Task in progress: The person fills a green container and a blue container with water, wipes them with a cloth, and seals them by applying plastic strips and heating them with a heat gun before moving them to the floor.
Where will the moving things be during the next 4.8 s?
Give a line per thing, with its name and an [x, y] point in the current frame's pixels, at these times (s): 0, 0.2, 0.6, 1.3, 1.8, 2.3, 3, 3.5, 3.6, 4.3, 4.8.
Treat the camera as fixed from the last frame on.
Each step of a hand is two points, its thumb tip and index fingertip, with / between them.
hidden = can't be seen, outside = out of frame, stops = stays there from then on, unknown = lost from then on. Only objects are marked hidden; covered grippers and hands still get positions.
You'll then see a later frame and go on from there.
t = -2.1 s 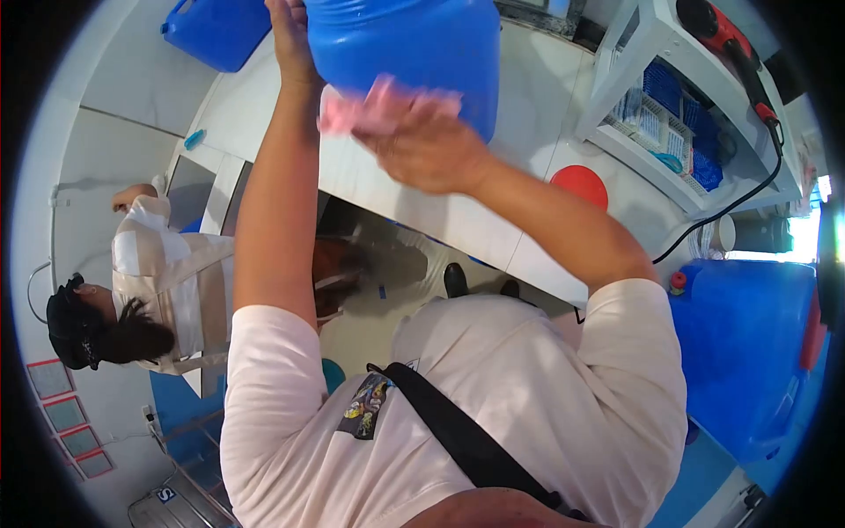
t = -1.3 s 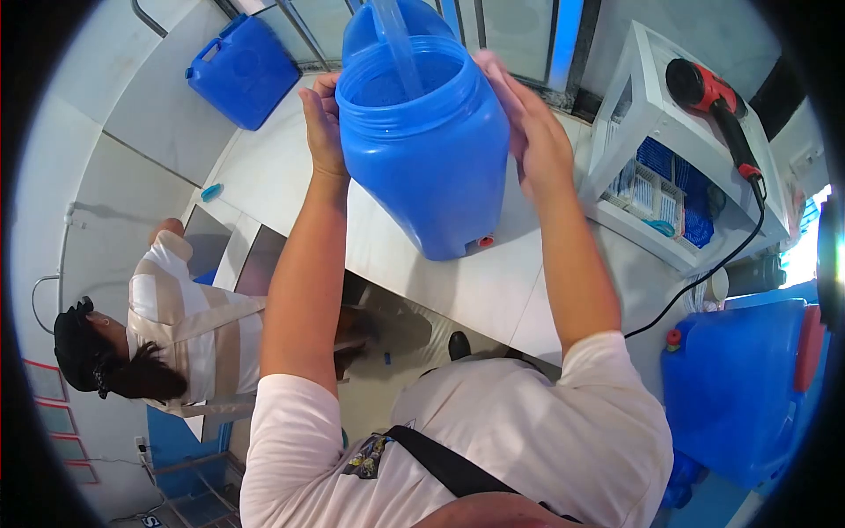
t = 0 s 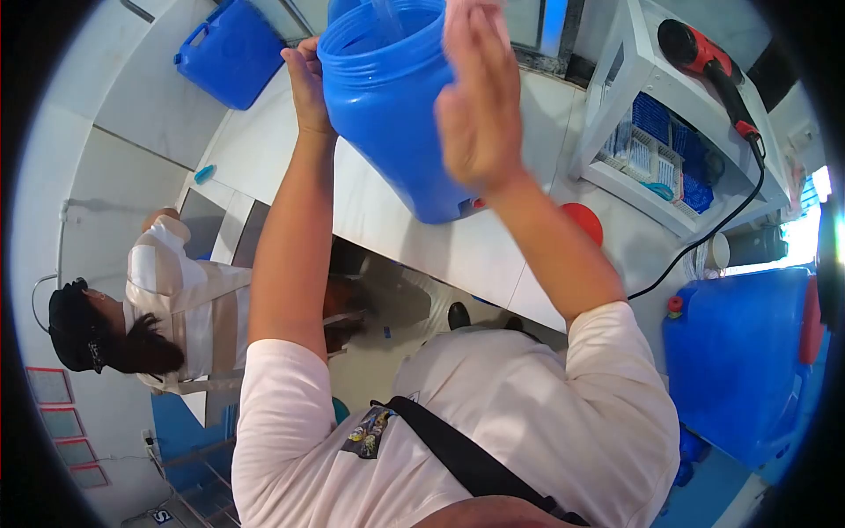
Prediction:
pink cloth: [465, 13] [405, 194] [373, 134] [287, 94] [352, 108] [307, 44] [397, 193] [396, 188] [396, 175] outside [432, 195]
left hand: [279, 52]/[331, 40] [280, 53]/[334, 40] [276, 53]/[327, 36] [286, 157]/[288, 86] [341, 101]/[380, 120] [286, 53]/[314, 27] [370, 178]/[395, 167] [418, 238]/[386, 184] [448, 237]/[395, 173] [334, 86]/[317, 47] [272, 91]/[317, 41]
right hand: [430, 95]/[443, 33] [429, 223]/[412, 198] [395, 195]/[371, 161] [369, 168]/[329, 131] [444, 134]/[487, 81] [452, 133]/[488, 83] [481, 86]/[480, 67] [490, 67]/[490, 53] [504, 96]/[503, 78] [478, 4]/outside [460, 199]/[440, 193]

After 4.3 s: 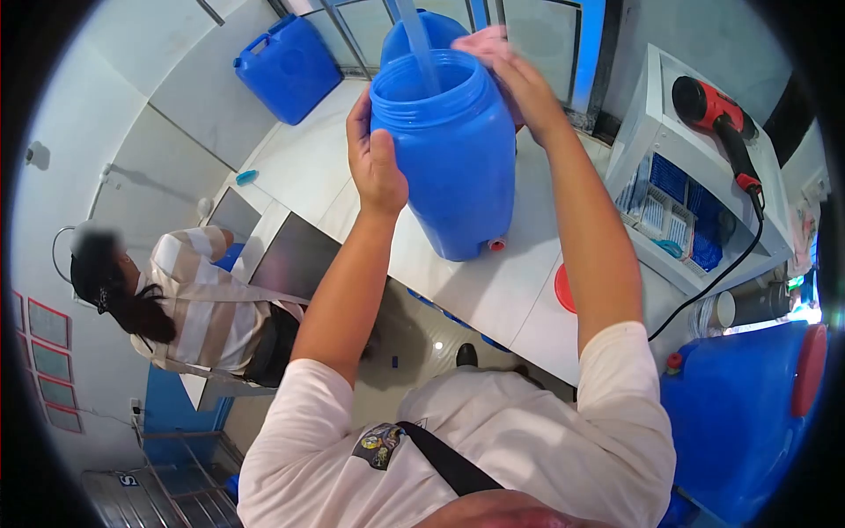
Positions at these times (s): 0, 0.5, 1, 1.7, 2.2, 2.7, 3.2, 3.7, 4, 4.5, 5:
pink cloth: [483, 46] [451, 234] [437, 251] [479, 157] [517, 190] [514, 90] [509, 83] [500, 71] [523, 168] [521, 159] [516, 143]
left hand: [376, 129]/[365, 90] [323, 122]/[366, 83] [353, 79]/[399, 68] [353, 81]/[398, 75] [348, 84]/[393, 72] [346, 85]/[390, 73] [346, 85]/[390, 74] stops
right hand: [506, 64]/[495, 46] [476, 241]/[459, 233] [468, 257]/[447, 247] [475, 192]/[462, 166] [530, 177]/[524, 157] [512, 82]/[482, 81] [517, 111]/[494, 112] [513, 100]/[500, 72] [516, 145]/[513, 145] [523, 141]/[528, 127] [514, 167]/[520, 133]

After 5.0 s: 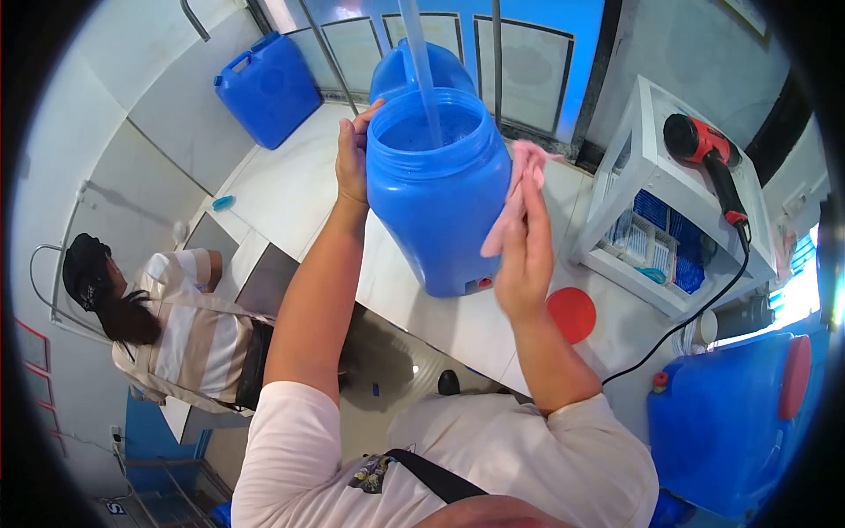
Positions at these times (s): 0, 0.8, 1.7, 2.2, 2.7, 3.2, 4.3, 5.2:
pink cloth: [520, 185] [508, 123] [473, 184] [507, 208] [531, 298] [605, 320] [538, 297] [589, 239]
red screw lid: [570, 315] [570, 315] [570, 315] [570, 315] [570, 315] [579, 339] [569, 292] [577, 298]
left hand: [340, 118]/[386, 110] [340, 117]/[388, 110] [339, 115]/[386, 106] [323, 119]/[368, 107] [431, 307]/[411, 261] [561, 361]/[568, 295] [496, 254]/[548, 244] [564, 249]/[591, 226]
right hand: [519, 210]/[524, 174] [507, 169]/[502, 121] [443, 248]/[448, 210] [467, 254]/[489, 210] [543, 309]/[541, 290] [606, 327]/[617, 317] [554, 323]/[536, 293] [593, 282]/[593, 246]

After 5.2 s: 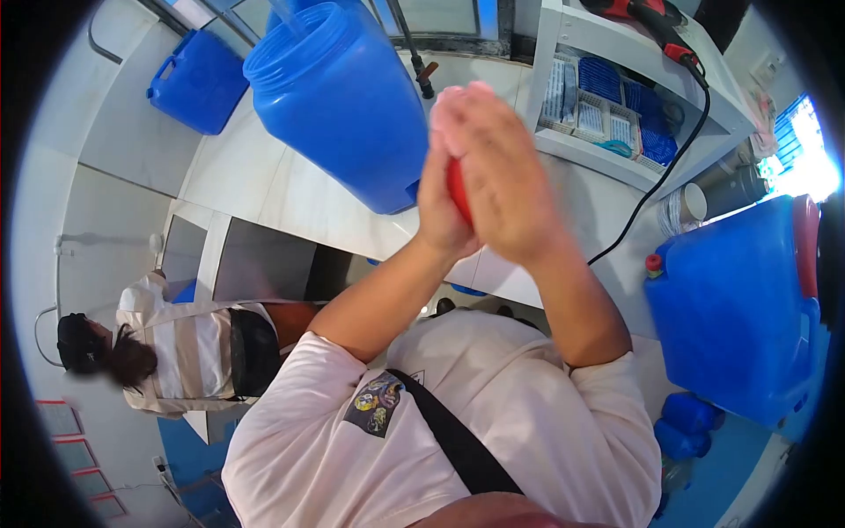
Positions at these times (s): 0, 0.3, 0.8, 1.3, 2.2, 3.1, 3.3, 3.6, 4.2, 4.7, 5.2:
pink cloth: [456, 108] [461, 147] [451, 114] [445, 95] [486, 121] [387, 170] [462, 201] [535, 159] [449, 125] [363, 184] [410, 192]
red screw lid: [459, 185] [441, 179] [403, 235] [408, 235] [485, 184] [469, 160] [412, 168] [469, 206] [453, 208] [387, 139] [368, 197]
left hand: [432, 130]/[476, 97] [385, 148]/[438, 121] [355, 210]/[397, 191] [365, 207]/[404, 192] [435, 131]/[506, 117] [346, 171]/[415, 131] [313, 165]/[384, 95] [410, 340]/[437, 139] [467, 285]/[421, 139] [297, 167]/[383, 104] [286, 199]/[358, 139]
right hand: [485, 161]/[462, 115] [481, 189]/[453, 162] [436, 80]/[436, 63] [444, 74]/[452, 63] [514, 168]/[496, 130] [426, 245]/[391, 205] [442, 264]/[442, 221] [521, 182]/[517, 122] [471, 203]/[467, 144] [418, 241]/[369, 211] [438, 229]/[403, 210]

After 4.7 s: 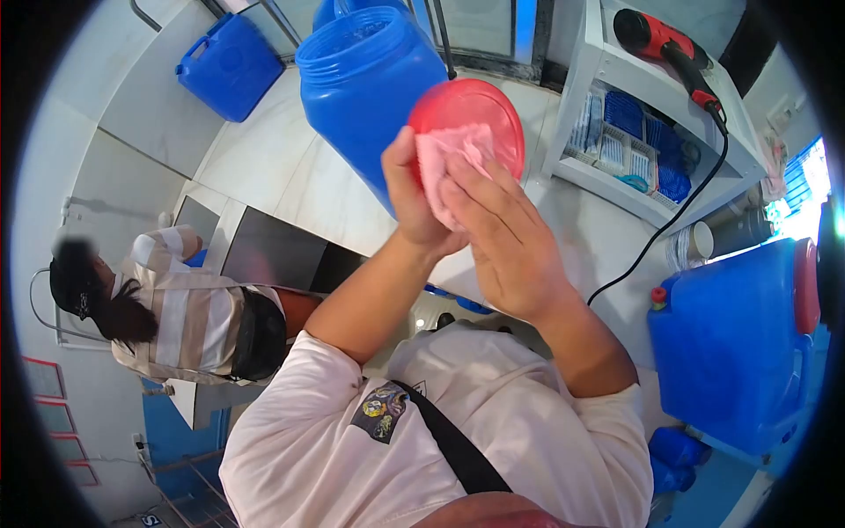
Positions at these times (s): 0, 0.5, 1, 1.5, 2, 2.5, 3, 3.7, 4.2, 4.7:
pink cloth: [452, 161] [477, 183] [485, 127] [491, 80] [773, 151] [739, 128] stops
red screw lid: [467, 132] [423, 179] [350, 261] [402, 257] [466, 259] [305, 134] [367, 32] [377, 42] [357, 34] [370, 41]
printed plastic seal band: hidden hidden hidden hidden hidden hidden hidden [587, 109] [616, 139] [586, 197]
left hand: [399, 133]/[474, 101] [374, 162]/[440, 127] [332, 289]/[341, 216] [382, 291]/[374, 212] [460, 318]/[450, 204] [300, 205]/[229, 112] [337, 38]/[291, 10] [410, 26]/outside [352, 5]/outside [414, 21]/outside
right hand: [490, 217]/[459, 182] [495, 217]/[469, 195] [473, 113]/[466, 92] [512, 87]/[510, 77] [719, 94]/[726, 99] [533, 256]/[529, 230] [583, 134]/[583, 127] [589, 118]/[590, 112] [637, 146]/[640, 139] [608, 196]/[611, 189]

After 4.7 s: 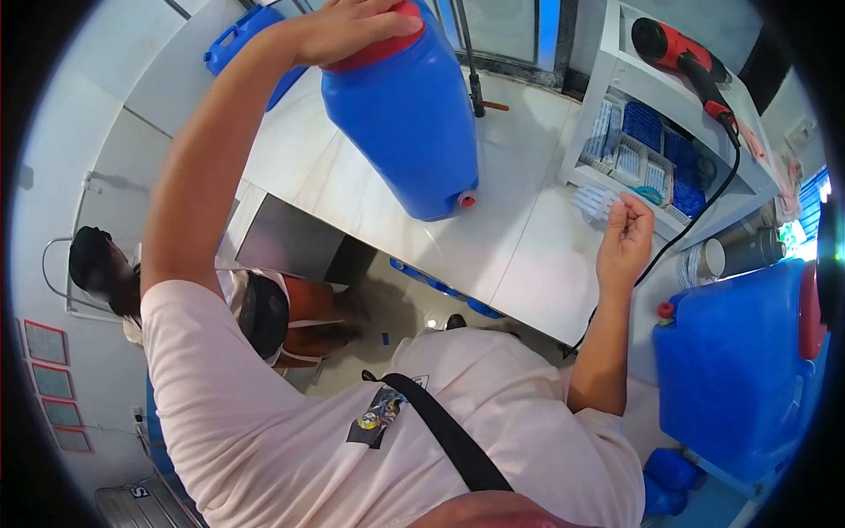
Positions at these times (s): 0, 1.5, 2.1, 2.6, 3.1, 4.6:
red screw lid: [374, 37] [346, 45] stops
printed plastic seal band: [595, 203] [568, 250] [576, 59] outside [354, 39] [370, 86]
left hand: [426, 20]/outside [375, 27]/[389, 10] [536, 73]/outside [302, 30]/outside [304, 62]/[304, 52] [416, 83]/[448, 8]
right hand: [617, 204]/[621, 197] [577, 229]/[591, 231] [597, 59]/[589, 49] outside [392, 12]/[394, 18] [681, 72]/[689, 73]

